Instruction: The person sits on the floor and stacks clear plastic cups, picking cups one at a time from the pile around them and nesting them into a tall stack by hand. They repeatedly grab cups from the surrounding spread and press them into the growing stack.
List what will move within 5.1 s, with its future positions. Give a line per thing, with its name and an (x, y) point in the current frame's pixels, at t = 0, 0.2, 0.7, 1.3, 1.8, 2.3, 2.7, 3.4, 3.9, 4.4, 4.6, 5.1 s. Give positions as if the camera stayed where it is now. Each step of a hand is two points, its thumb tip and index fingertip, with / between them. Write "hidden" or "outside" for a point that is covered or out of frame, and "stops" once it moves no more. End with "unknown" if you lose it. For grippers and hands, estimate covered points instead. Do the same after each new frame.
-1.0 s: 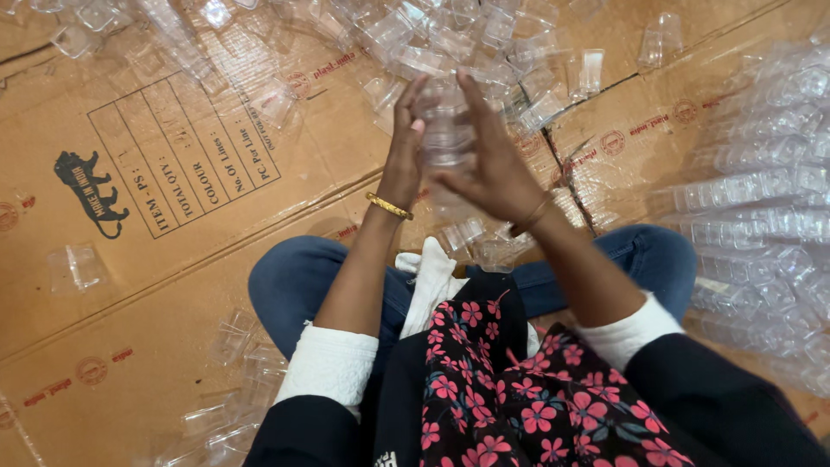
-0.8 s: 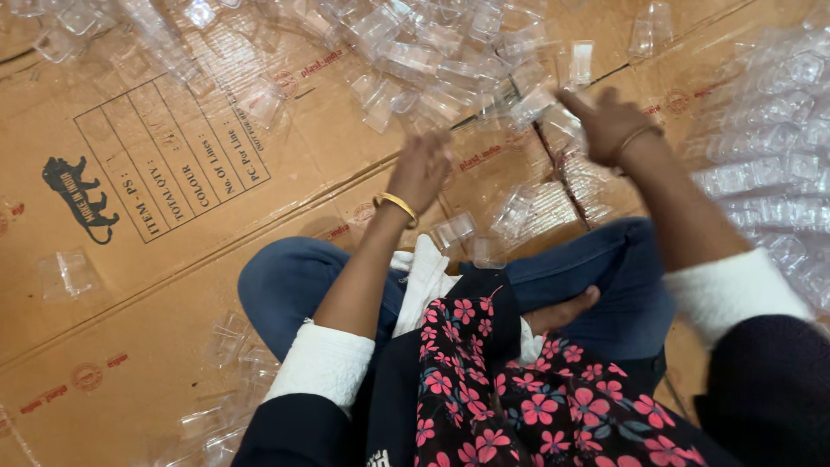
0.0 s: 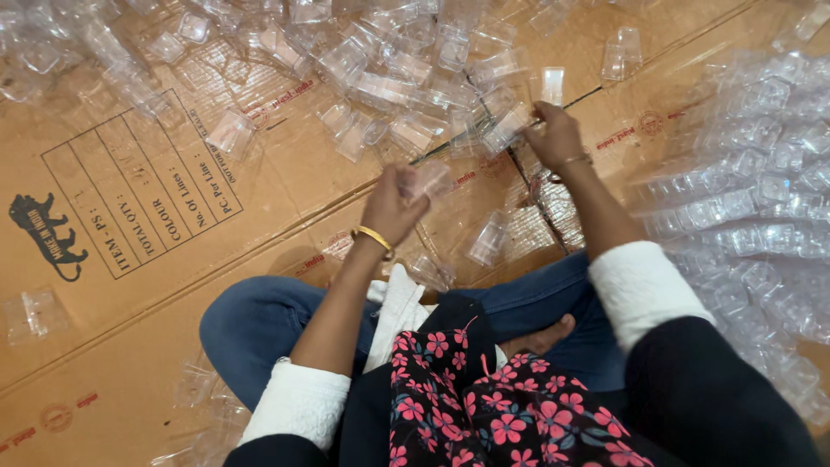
stack of clear plastic cups: (425, 184) (410, 193) (422, 239) (410, 230) (388, 206) (377, 181) (393, 213) (392, 247) (423, 239) (397, 204) stops
clear plastic cup: (508, 127) (490, 140) (451, 196) (450, 184) outside hidden hidden hidden hidden hidden hidden hidden
clear plastic cup: (489, 239) (489, 239) (489, 239) (489, 239) (489, 239) (482, 244) (486, 187) (505, 187) (450, 211) hidden hidden hidden
left hand: (422, 202)/(407, 172) (414, 196)/(397, 155) (437, 209)/(428, 217) (401, 199)/(418, 187) (363, 184)/(385, 152) (343, 162)/(354, 148) (383, 181)/(391, 180) (399, 222)/(417, 206) (438, 216)/(440, 173) (393, 159)/(401, 144) (387, 161)/(396, 143) (397, 168)/(396, 154)
right hand: (523, 127)/(535, 107) (505, 134)/(512, 117) (470, 181)/(458, 165) (495, 151)/(482, 135) outside (471, 263)/(471, 231) (506, 192)/(506, 189) (521, 184)/(504, 180) (458, 188)/(452, 192) (507, 94)/(514, 80) (499, 105)/(501, 94) (532, 84)/(530, 79)

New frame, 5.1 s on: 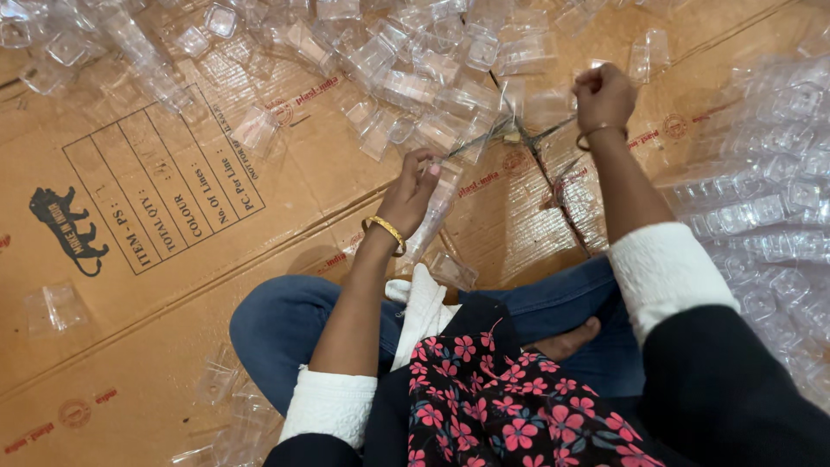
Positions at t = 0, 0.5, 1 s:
stack of clear plastic cups: (433, 208) (437, 187) (417, 158)
clear plastic cup: (550, 106) (449, 145) hidden
left hand: (437, 169)/(433, 155) (430, 155)/(428, 118) (388, 142)/(370, 99)
right hand: (568, 86)/(567, 81) (493, 135)/(482, 124) (442, 237)/(439, 200)

